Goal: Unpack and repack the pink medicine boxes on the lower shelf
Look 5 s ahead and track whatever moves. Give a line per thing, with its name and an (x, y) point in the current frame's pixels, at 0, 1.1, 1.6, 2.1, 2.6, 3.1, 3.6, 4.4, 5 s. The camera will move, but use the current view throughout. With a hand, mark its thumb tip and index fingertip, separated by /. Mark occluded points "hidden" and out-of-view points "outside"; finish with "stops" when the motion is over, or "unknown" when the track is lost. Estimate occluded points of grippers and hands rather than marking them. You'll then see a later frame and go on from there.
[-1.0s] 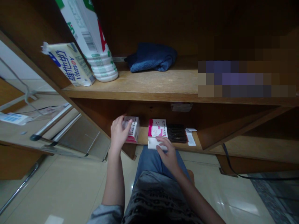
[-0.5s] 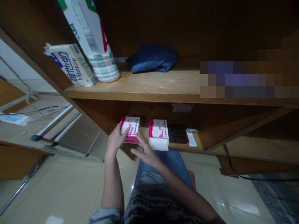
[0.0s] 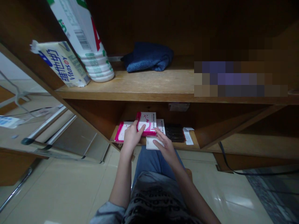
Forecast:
pink and white medicine box: (147, 123) (157, 124) (157, 124) (157, 125) (157, 125) (156, 125) (159, 127) stops
left hand: (144, 125)/(139, 121) (154, 127)/(149, 122) (148, 130)/(145, 126) (149, 137)/(146, 130) (153, 137)/(150, 125) (143, 135)/(146, 126) (162, 120)/(161, 111) (167, 119)/(162, 116) (167, 119)/(163, 115)
right hand: (153, 141)/(154, 128) (167, 137)/(166, 128) (168, 138)/(168, 133) (168, 139)/(167, 135) (158, 148)/(157, 135) (175, 147)/(174, 136) (158, 146)/(157, 137) (163, 138)/(162, 137) (165, 136)/(160, 136)

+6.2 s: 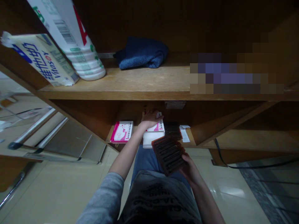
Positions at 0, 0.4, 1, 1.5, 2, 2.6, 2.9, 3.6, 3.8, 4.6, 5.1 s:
tray of brown vials: (169, 155) (180, 131) (176, 128) (175, 128) stops
folded white leaflet: hidden hidden hidden hidden hidden hidden (155, 133) (158, 134) (157, 134) (194, 131) (187, 132)
right hand: (180, 153)/(175, 154) (187, 132)/(184, 138) (179, 127)/(180, 124) (180, 128)/(179, 128) (182, 129)/(182, 125) (147, 140)/(146, 134) (146, 135)/(148, 135) (154, 140)/(149, 134) (154, 141)/(149, 138) (201, 143)/(205, 138) (184, 145)/(191, 134)

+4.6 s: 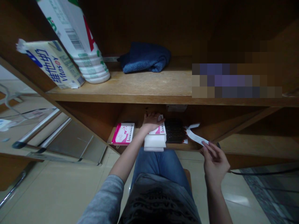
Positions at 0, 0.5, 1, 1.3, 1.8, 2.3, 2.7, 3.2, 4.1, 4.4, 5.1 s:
pink and white medicine box: (157, 130) (157, 130) (157, 130) (157, 130) (154, 127) (155, 142) stops
pink and white medicine box: (123, 134) (123, 134) (123, 134) (123, 134) (123, 134) (124, 134) (124, 134) (124, 132) (155, 120) stops
folded white leaflet: (195, 135) (189, 136) (188, 137) stops
left hand: (163, 120)/(162, 116) (164, 120)/(161, 116) (161, 121)/(160, 116) (166, 120)/(162, 114) (147, 124)/(146, 119) (120, 135)/(116, 129) (121, 137)/(115, 131) (121, 135)/(112, 129) (151, 124)/(146, 119) (146, 125)/(141, 117) (145, 127)/(142, 121)
right hand: (203, 147)/(207, 142) (186, 148)/(192, 138) (186, 146)/(187, 141) (175, 147)/(174, 144) (168, 144)/(166, 141) (143, 166)/(141, 151) (124, 164)/(133, 141) (123, 162)/(133, 138) (160, 144)/(165, 129) (165, 139)/(170, 126) (163, 143)/(166, 132)

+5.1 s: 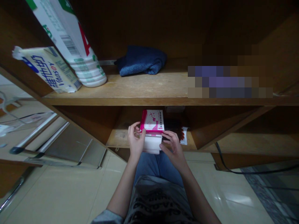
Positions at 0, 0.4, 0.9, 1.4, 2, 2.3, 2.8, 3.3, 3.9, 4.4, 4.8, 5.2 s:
tray of brown vials: hidden hidden hidden (152, 131) (152, 131) (152, 131) (152, 131) (152, 130) (153, 132) (153, 139) (154, 142) (170, 151)
left hand: (144, 129)/(140, 123) (144, 130)/(140, 125) (142, 136)/(140, 131) (141, 136)/(138, 130) (136, 131)/(135, 126) (137, 129)/(135, 121) (164, 114)/(161, 107) (164, 115)/(160, 111) stops
right hand: (161, 144)/(164, 133) (161, 144)/(165, 132) (162, 144)/(162, 135) (158, 148)/(154, 139) (167, 149)/(168, 133) (166, 147)/(165, 134) (158, 136)/(154, 133) (161, 136)/(154, 129) (159, 141)/(155, 135) (159, 142)/(156, 142) (162, 141)/(159, 144) (184, 155)/(177, 156)

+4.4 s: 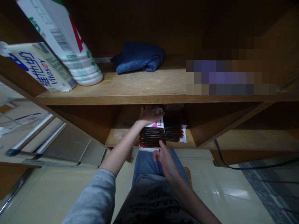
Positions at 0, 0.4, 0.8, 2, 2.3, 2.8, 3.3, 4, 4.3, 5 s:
tray of brown vials: (152, 138) (153, 140) (169, 150) (174, 127) stops
folded white leaflet: hidden hidden hidden hidden hidden hidden (156, 130) (154, 133) (189, 132) (186, 134)
right hand: (159, 140)/(155, 140) (161, 140)/(158, 142) (183, 153)/(176, 154) (180, 124)/(183, 126) (181, 125)/(183, 126) (146, 146)/(143, 136) (145, 134)/(148, 132) (161, 143)/(155, 143) (205, 146)/(206, 145) (187, 141)/(185, 138)

